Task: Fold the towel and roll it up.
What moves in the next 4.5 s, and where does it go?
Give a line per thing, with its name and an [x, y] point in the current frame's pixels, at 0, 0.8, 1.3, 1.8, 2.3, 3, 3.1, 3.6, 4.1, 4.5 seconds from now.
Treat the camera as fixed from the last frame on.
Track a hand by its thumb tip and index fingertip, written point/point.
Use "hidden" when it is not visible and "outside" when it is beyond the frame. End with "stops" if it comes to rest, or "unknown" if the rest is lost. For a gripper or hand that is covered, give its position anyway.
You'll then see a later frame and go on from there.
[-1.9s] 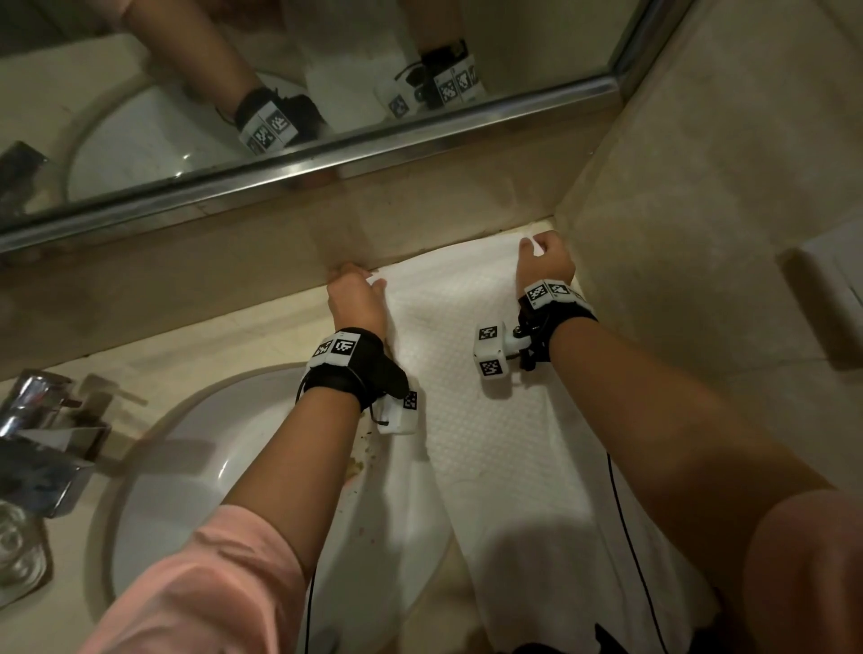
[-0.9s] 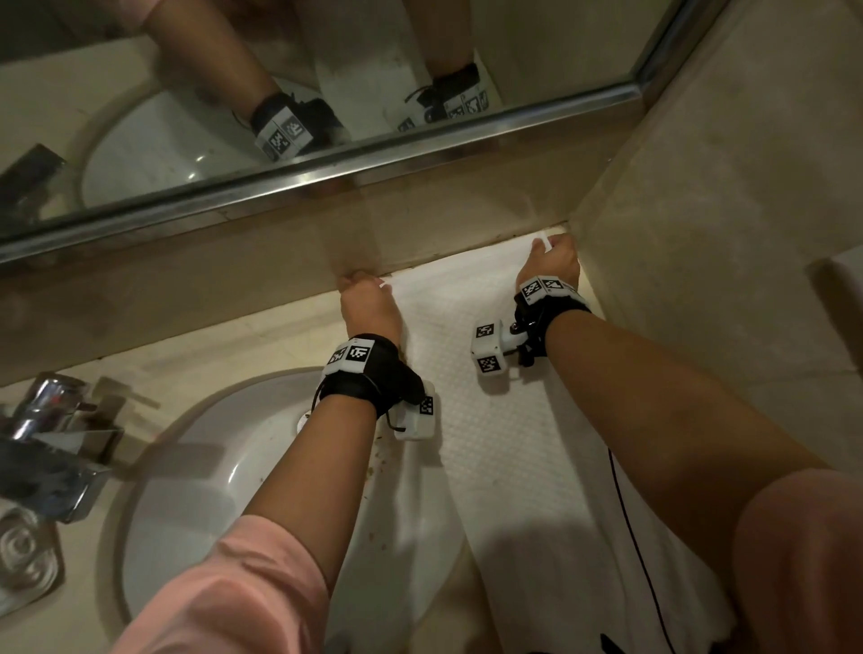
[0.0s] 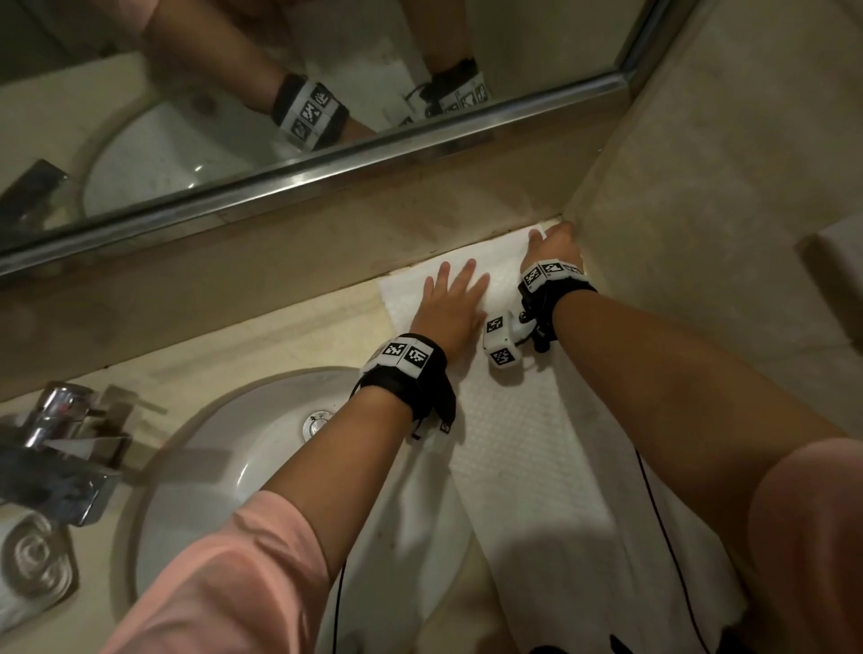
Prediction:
white textured towel: [519, 425] [512, 425] [511, 427] [519, 423] [510, 430] [535, 441] [536, 441] [536, 456] [544, 472] [543, 516]
left hand: [475, 310]/[479, 277] [425, 286]/[440, 268] [440, 269]/[448, 267] [480, 300]/[480, 265] [521, 341]/[520, 269] [558, 315]/[524, 271] [567, 317]/[533, 291] [610, 360]/[564, 271] [602, 355]/[559, 271] [594, 361]/[591, 344]
right hand: [540, 229]/[551, 235] [539, 239]/[552, 237] [538, 235]/[551, 238] [535, 236]/[541, 243] [580, 296]/[592, 297] [629, 403]/[619, 414] [629, 397]/[616, 414] [631, 394]/[618, 427] [648, 442]/[654, 460] [665, 512]/[674, 512]

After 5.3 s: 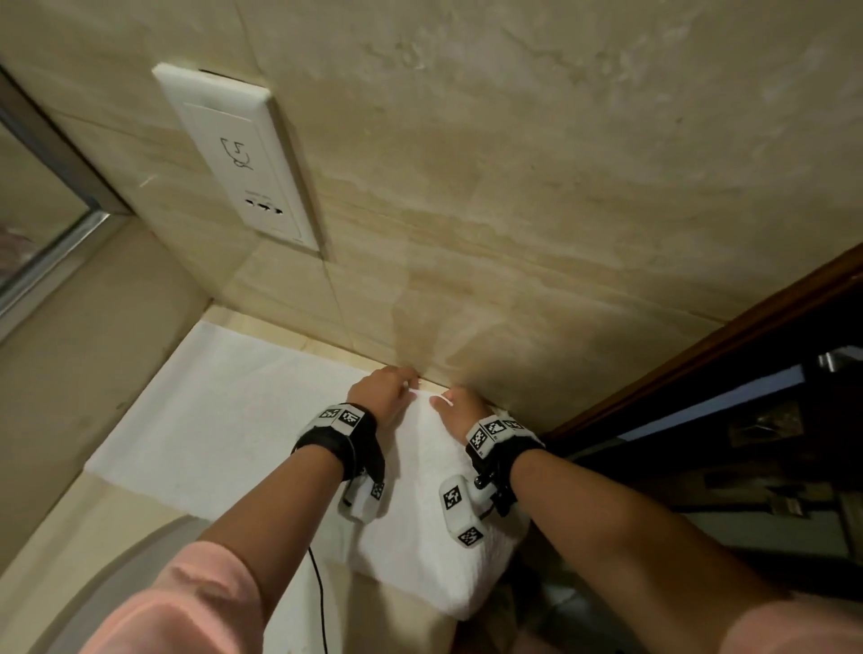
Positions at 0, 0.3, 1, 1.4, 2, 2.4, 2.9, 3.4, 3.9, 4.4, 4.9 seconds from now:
white textured towel: [290, 425] [302, 428] [311, 431] [310, 438] [307, 438] [317, 420] [382, 457] [410, 487] [393, 476] [403, 520] [396, 518]
left hand: [412, 392]/[415, 384] [413, 385]/[414, 385] [410, 388]/[407, 386] [409, 387]/[406, 385] [407, 384]/[406, 385] [405, 383]/[395, 381] [367, 516]/[383, 525] [467, 620]/[488, 637] [488, 579]/[480, 578] outside [430, 653]/outside
right hand: [427, 399]/[436, 415] [435, 398]/[452, 418] [507, 442]/[513, 440] [517, 424]/[522, 429] [516, 416]/[521, 431] [512, 428]/[510, 423] [511, 449]/[501, 439] [508, 495]/[495, 481] [516, 497]/[504, 489] [527, 517]/[521, 497] [510, 503]/[513, 496]

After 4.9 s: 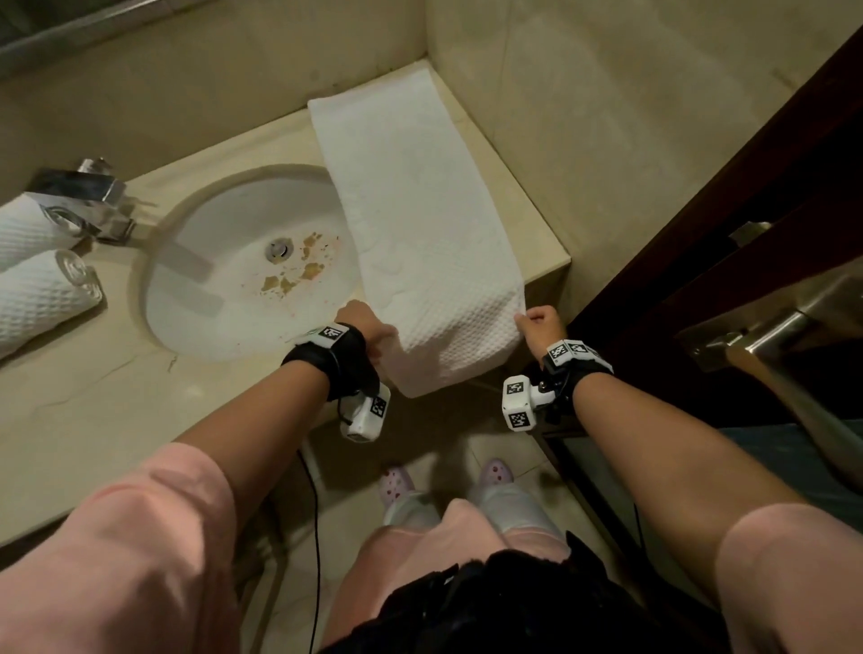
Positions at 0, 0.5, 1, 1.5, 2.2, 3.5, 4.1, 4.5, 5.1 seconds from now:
white textured towel: [434, 240] [431, 236] [430, 236] [436, 249] [449, 295] [455, 312] [454, 303] [457, 306] [445, 300]
left hand: [395, 331]/[379, 338] [405, 329]/[386, 331] [403, 377]/[388, 392] [416, 380]/[401, 370] [442, 411]/[450, 413] [423, 464]/[437, 475] [452, 476]/[420, 474] [446, 493]/[433, 489] [438, 491]/[420, 486]
right hand: [517, 314]/[523, 316] [531, 312]/[531, 318] [527, 330]/[523, 327] [516, 365]/[518, 365] [531, 393]/[528, 405] [560, 447]/[573, 441] [574, 426]/[574, 428] [579, 424]/[580, 438] [579, 432]/[572, 431]

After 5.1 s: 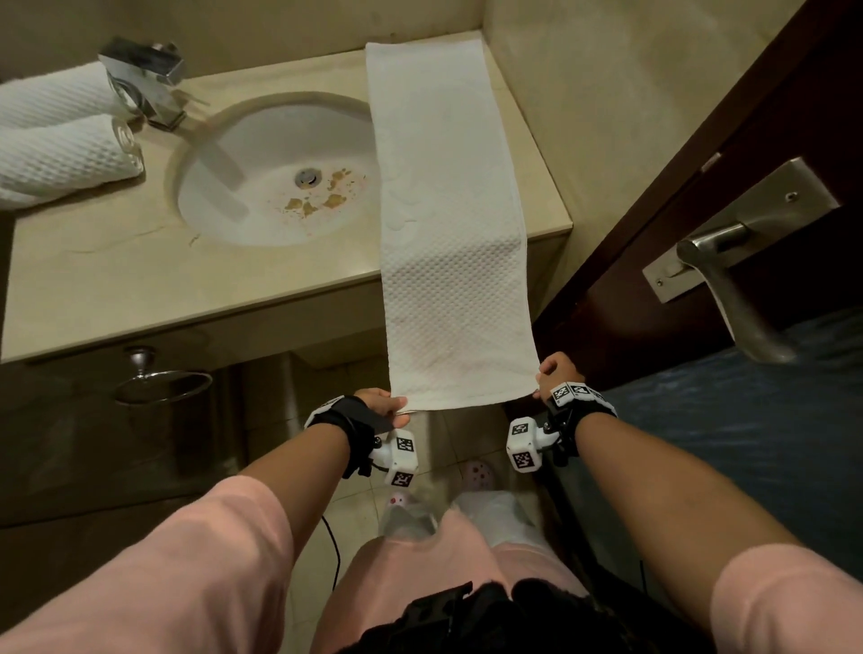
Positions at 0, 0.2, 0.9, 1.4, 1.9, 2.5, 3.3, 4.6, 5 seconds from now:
white textured towel: [452, 224] [449, 219] [445, 175] [440, 166] [435, 156] [431, 158] [436, 156] [455, 186] [453, 181]
left hand: [409, 404]/[393, 403] [401, 395]/[399, 391] [389, 218]/[394, 221] [368, 170]/[366, 162] [383, 139]/[384, 140] [385, 140]/[387, 145] [392, 146]/[389, 157] [390, 297]/[396, 302] [402, 291]/[395, 296]
right hand: [547, 378]/[542, 372] [543, 375]/[530, 368] [538, 278]/[542, 276] [506, 170]/[513, 174] [492, 139]/[505, 156] [503, 134]/[513, 141] [516, 163]/[511, 169] [516, 256]/[521, 255] [519, 238]/[526, 243]

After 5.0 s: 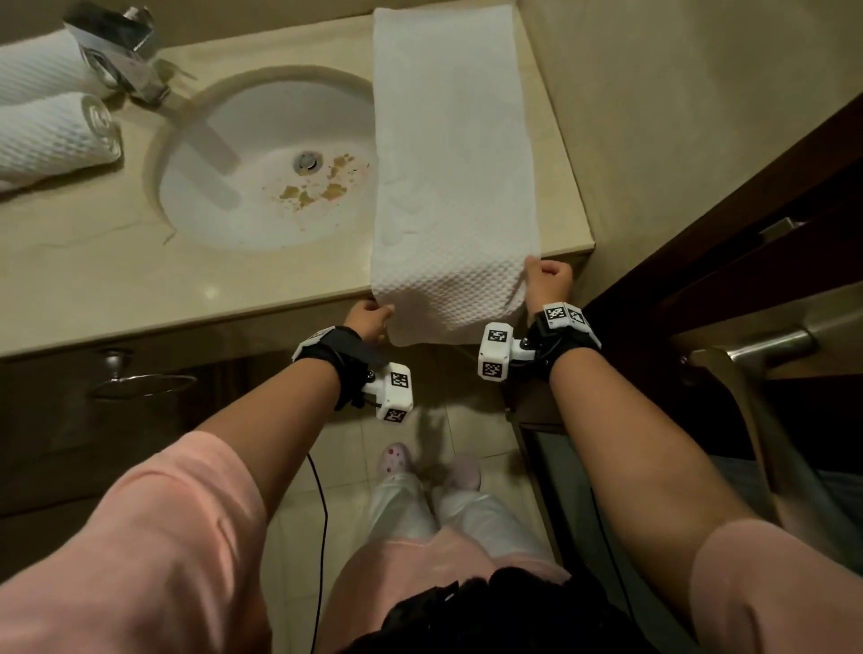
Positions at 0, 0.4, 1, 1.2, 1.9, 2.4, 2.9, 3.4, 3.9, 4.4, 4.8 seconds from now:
white textured towel: [454, 189] [454, 189] [454, 187] [455, 184] [457, 215] [449, 221] [442, 228] [452, 259] [454, 265] [450, 264] [446, 253]
left hand: [391, 308]/[386, 310] [393, 307]/[387, 312] [396, 313]/[396, 313] [408, 323]/[404, 316] [415, 311]/[415, 330] [427, 341]/[433, 357] [394, 346]/[404, 356] [411, 395]/[411, 404] [374, 384]/[362, 377] [355, 396]/[368, 391] [355, 398]/[361, 374]
right hand: [528, 258]/[536, 265] [529, 253]/[536, 268] [541, 252]/[538, 260] [537, 258]/[528, 279] [524, 318]/[516, 339] [547, 348]/[536, 363] [539, 334]/[534, 368] [536, 376]/[534, 383] [542, 409]/[545, 409] [565, 423]/[554, 430] [563, 419]/[547, 376]

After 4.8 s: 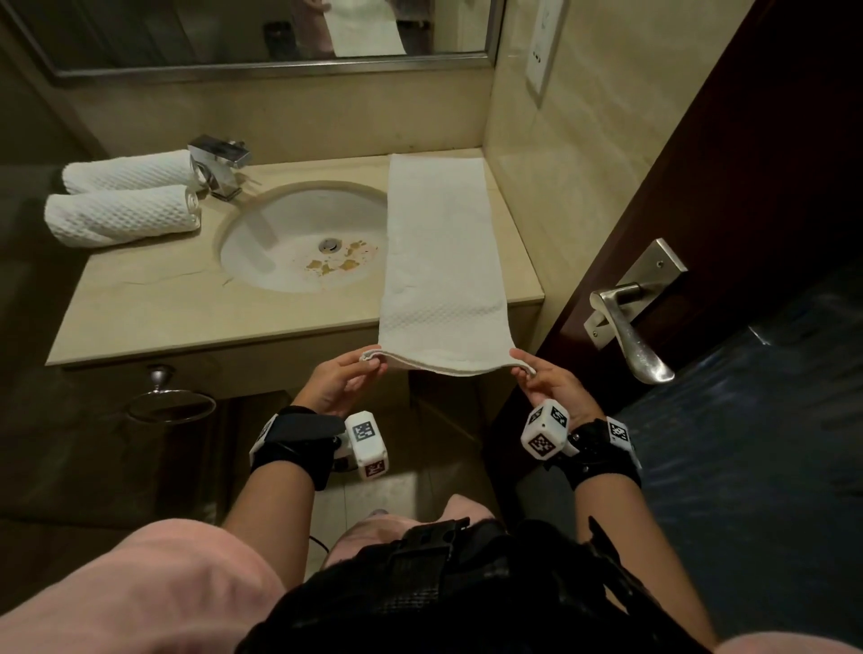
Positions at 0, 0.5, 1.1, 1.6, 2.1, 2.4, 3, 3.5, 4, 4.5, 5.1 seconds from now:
white textured towel: [444, 267] [441, 265] [438, 275] [437, 275] [436, 267] [436, 269] [435, 268] [434, 267] [435, 261] [433, 255] [429, 251]
left hand: [377, 367]/[382, 349] [370, 351]/[371, 356] [367, 386]/[364, 369] [375, 383]/[378, 373] [378, 357]/[377, 359] [384, 358]/[376, 363] [373, 369]/[388, 363] [387, 372]/[381, 359] [388, 345]/[378, 351] [386, 332]/[383, 339] [394, 347]/[394, 332]
right hand: [526, 388]/[512, 355] [510, 361]/[505, 364] [503, 389]/[505, 376] [490, 404]/[486, 391] [484, 372]/[485, 368] [485, 371]/[487, 373] [487, 373]/[493, 367] [487, 391]/[485, 370] [486, 351]/[490, 357] [487, 342]/[508, 338] [490, 320]/[494, 341]

